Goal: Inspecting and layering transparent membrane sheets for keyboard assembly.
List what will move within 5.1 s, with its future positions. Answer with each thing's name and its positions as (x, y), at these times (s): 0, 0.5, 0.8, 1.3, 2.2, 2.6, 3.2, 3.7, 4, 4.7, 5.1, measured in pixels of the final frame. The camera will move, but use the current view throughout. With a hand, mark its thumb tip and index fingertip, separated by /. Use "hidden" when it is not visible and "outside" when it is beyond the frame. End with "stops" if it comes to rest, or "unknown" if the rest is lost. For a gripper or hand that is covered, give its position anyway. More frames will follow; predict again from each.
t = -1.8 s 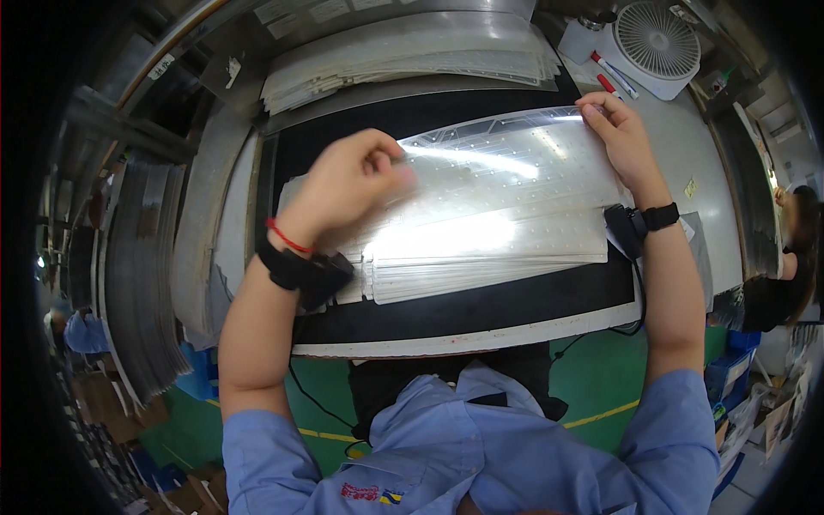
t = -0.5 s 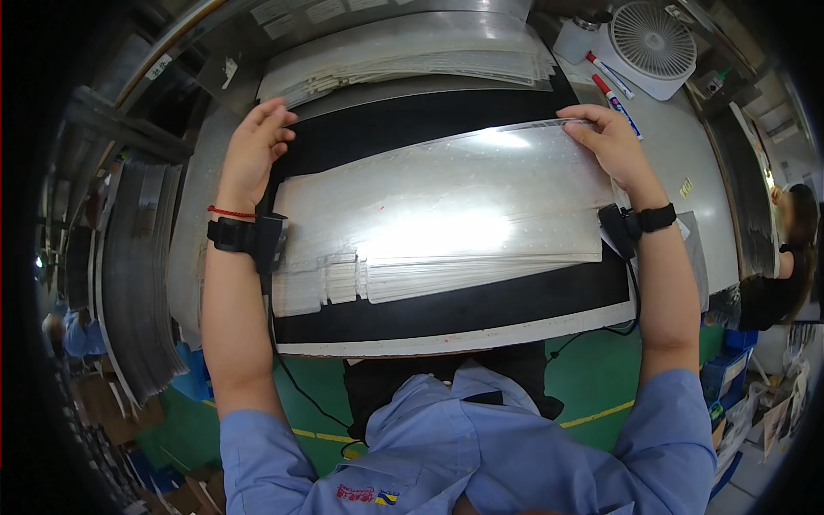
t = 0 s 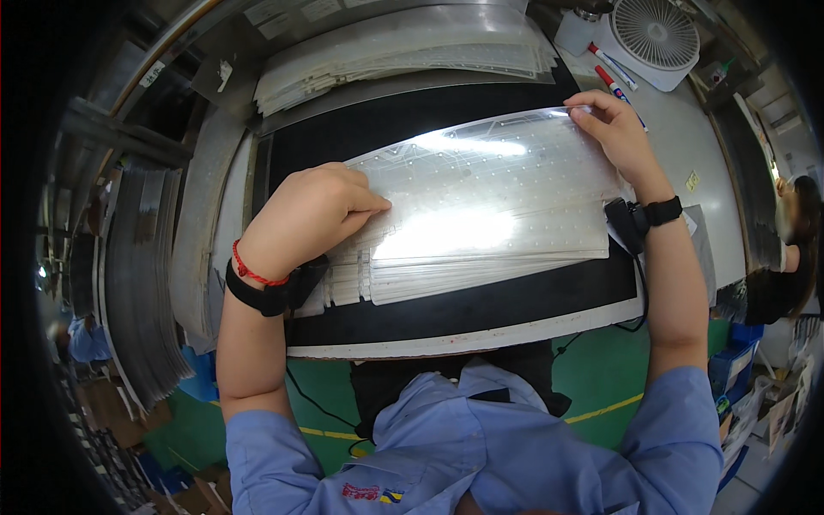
transparent circuit membrane sheet: (470, 174) (470, 173) (471, 173) (471, 172) (447, 165) (445, 131) (445, 116) (442, 114) (439, 149) (437, 172) (438, 172)
left hand: (366, 214)/(380, 204) (367, 217)/(376, 209) (371, 216)/(378, 209) (372, 210)/(379, 199) (273, 112)/(281, 114) (287, 119)/(305, 126) (291, 122)/(306, 125) (284, 122)/(299, 125) (280, 109)/(290, 103) (350, 150)/(352, 132) (349, 150)/(352, 133)
right hand: (573, 113)/(566, 106) (573, 113)/(567, 106) (574, 113)/(566, 105) (572, 112)/(565, 106) (579, 106)/(572, 97) (585, 99)/(579, 92) (592, 94)/(584, 86) (590, 96)/(582, 88) (578, 109)/(570, 101) (568, 116)/(557, 107) (568, 115)/(558, 107)

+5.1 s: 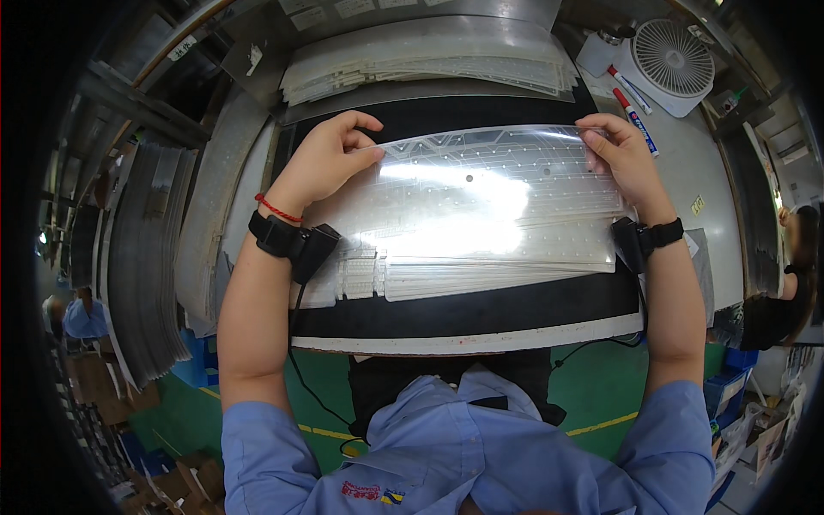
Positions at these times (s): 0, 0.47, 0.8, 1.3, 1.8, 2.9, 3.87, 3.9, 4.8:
transparent circuit membrane sheet: (458, 178) (461, 177) (475, 201) (473, 194) (481, 204) (439, 228) (421, 235) (420, 231) (456, 180)
white wiping cloth: (645, 238) (645, 238) (645, 238) (649, 220) (637, 95) (449, 229) (486, 238) (499, 228) (631, 109)
left hand: (373, 148)/(377, 132) (365, 149)/(368, 135) (360, 148)/(364, 142) (369, 157)/(372, 145) (379, 173)/(388, 156) (363, 210)/(373, 185) (363, 209)/(373, 183) (362, 209)/(371, 182) (340, 142)/(343, 131)
right hand: (586, 134)/(576, 125) (604, 120)/(596, 107) (723, 106)/(711, 97) (661, 190)/(661, 187) (624, 49)/(629, 55) (431, 206)/(407, 202) (459, 196)/(449, 190) (478, 187)/(469, 182) (593, 132)/(590, 134)

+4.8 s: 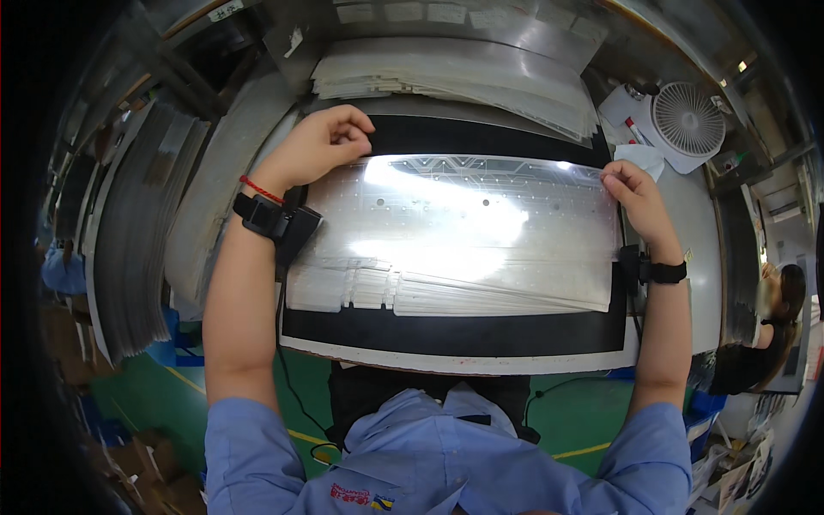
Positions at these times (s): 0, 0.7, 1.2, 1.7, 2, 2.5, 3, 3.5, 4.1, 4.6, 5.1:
transparent circuit membrane sheet: (469, 203) (478, 137) (472, 79) hidden hidden hidden hidden hidden hidden hidden hidden
transparent circuit membrane sheet: hidden (478, 226) (476, 223) (474, 199) (470, 193) (474, 159) (473, 123) (478, 121) (479, 120) (482, 119) (485, 116)
left hand: (365, 146)/(370, 135) (328, 101)/(342, 104) (317, 93)/(331, 93) (349, 125)/(359, 128) (341, 119)/(348, 126) (333, 108)/(344, 114) (313, 97)/(325, 100) (317, 96)/(330, 100) stops
right hand: (606, 178)/(601, 180) (626, 161)/(612, 153) (597, 211)/(592, 189) (601, 192)/(598, 191) (600, 189)/(590, 185) (603, 179)/(594, 170) (601, 187)/(601, 155) (602, 193)/(607, 149) (604, 187)/(612, 147) (602, 192)/(613, 149) (602, 181)/(612, 148)

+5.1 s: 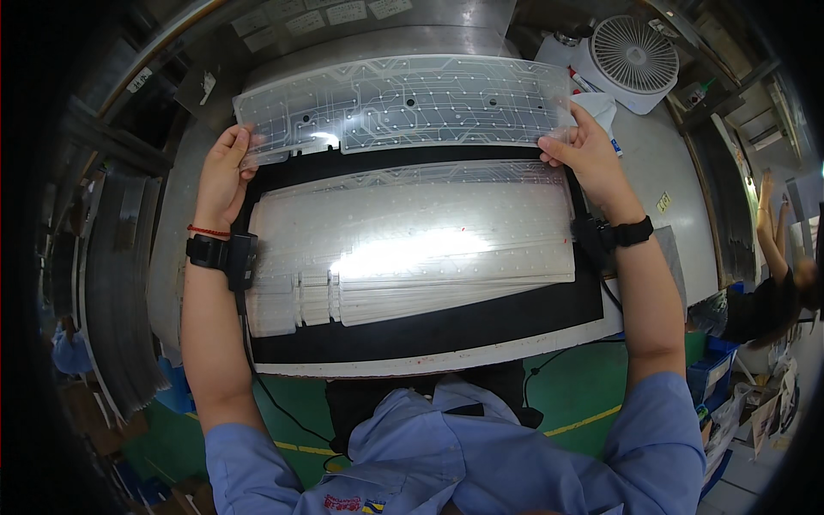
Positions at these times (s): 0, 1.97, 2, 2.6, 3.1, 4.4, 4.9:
transparent circuit membrane sheet: (404, 104) (387, 73) (387, 73) hidden hidden hidden hidden
transparent circuit membrane sheet: (418, 210) (420, 163) (419, 164) (424, 173) (424, 172) (424, 161) (414, 143)
left hand: (243, 130)/(256, 128) (271, 142)/(286, 143) (275, 144)/(289, 145) (293, 161)/(301, 157) (292, 160)/(300, 156) (275, 149)/(286, 147) (261, 141)/(277, 136)
right hand: (542, 141)/(551, 103) (559, 128)/(553, 127) (559, 129)/(553, 127) (513, 220)/(505, 190) (512, 230)/(506, 191) (566, 135)/(564, 129) (559, 124)/(550, 129)

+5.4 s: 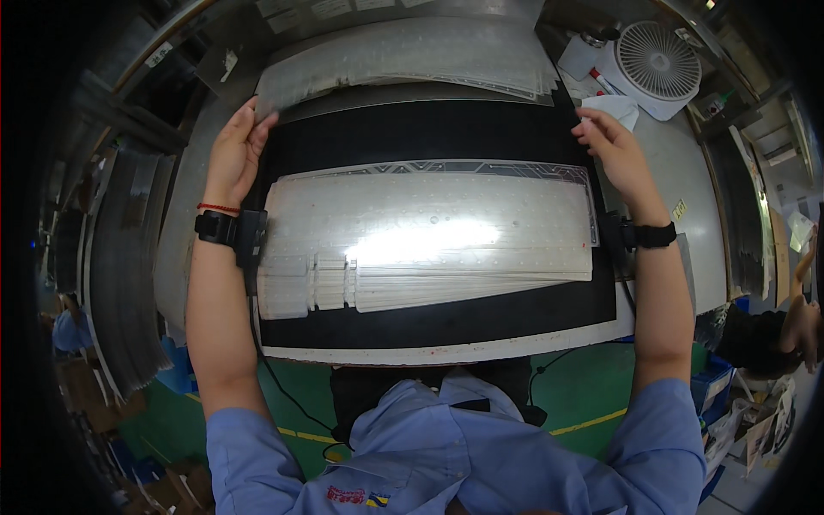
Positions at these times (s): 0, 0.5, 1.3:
transparent circuit membrane sheet: (431, 209) (430, 192) (423, 107)
left hand: (248, 106)/(262, 97) (274, 113)/(293, 110) (265, 116)/(277, 112)
right hand: (584, 124)/(576, 113) (568, 145)/(565, 140) (586, 125)/(578, 111)

